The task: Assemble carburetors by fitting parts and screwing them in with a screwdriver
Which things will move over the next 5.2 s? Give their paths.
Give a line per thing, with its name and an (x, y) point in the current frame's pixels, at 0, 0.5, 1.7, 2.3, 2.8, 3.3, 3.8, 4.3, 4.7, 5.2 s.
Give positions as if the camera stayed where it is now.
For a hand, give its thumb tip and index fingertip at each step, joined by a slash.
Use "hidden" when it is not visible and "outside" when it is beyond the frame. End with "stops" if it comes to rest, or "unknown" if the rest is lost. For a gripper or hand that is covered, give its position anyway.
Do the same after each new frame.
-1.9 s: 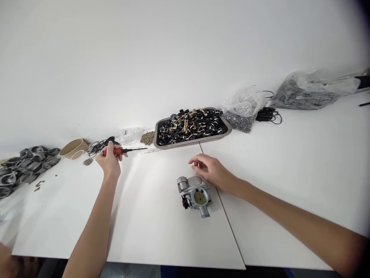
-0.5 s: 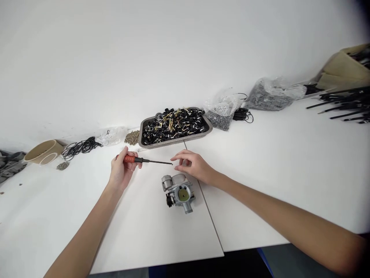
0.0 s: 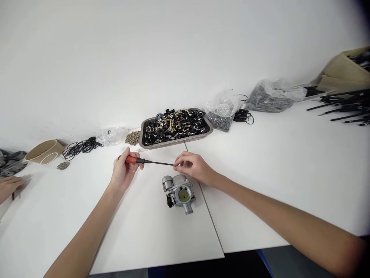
red-handled screwdriver: (139, 161) (140, 161) (138, 140) (125, 134) (128, 141) (143, 149) (132, 146) (118, 144) (94, 164) (103, 156)
left hand: (129, 146)/(133, 156) (131, 147)/(135, 157) (145, 142)/(132, 121) (137, 131)/(126, 102) (142, 136)/(135, 105) (155, 146)/(150, 119) unknown
right hand: (174, 168)/(175, 169) (175, 170)/(176, 171) (173, 171)/(175, 172) (182, 206)/(163, 180) (175, 213)/(164, 206) (175, 213)/(165, 207) (183, 196)/(181, 191) (178, 194)/(185, 193) (177, 190)/(184, 191) (175, 195)/(173, 187)

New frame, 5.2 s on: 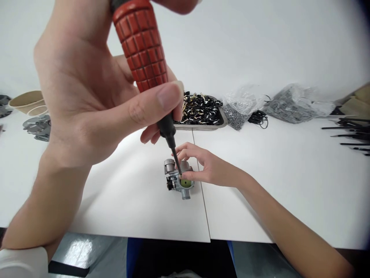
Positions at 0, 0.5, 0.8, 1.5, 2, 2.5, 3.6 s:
red-handled screwdriver: hidden hidden (192, 121) (201, 130) (212, 142) (213, 136) (214, 137)
right hand: (180, 177)/(178, 169) (177, 199)/(164, 184) stops

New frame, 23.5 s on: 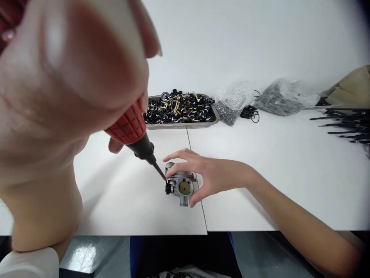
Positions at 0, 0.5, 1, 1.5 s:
right hand: (190, 210)/(168, 182) (183, 206)/(165, 189) stops

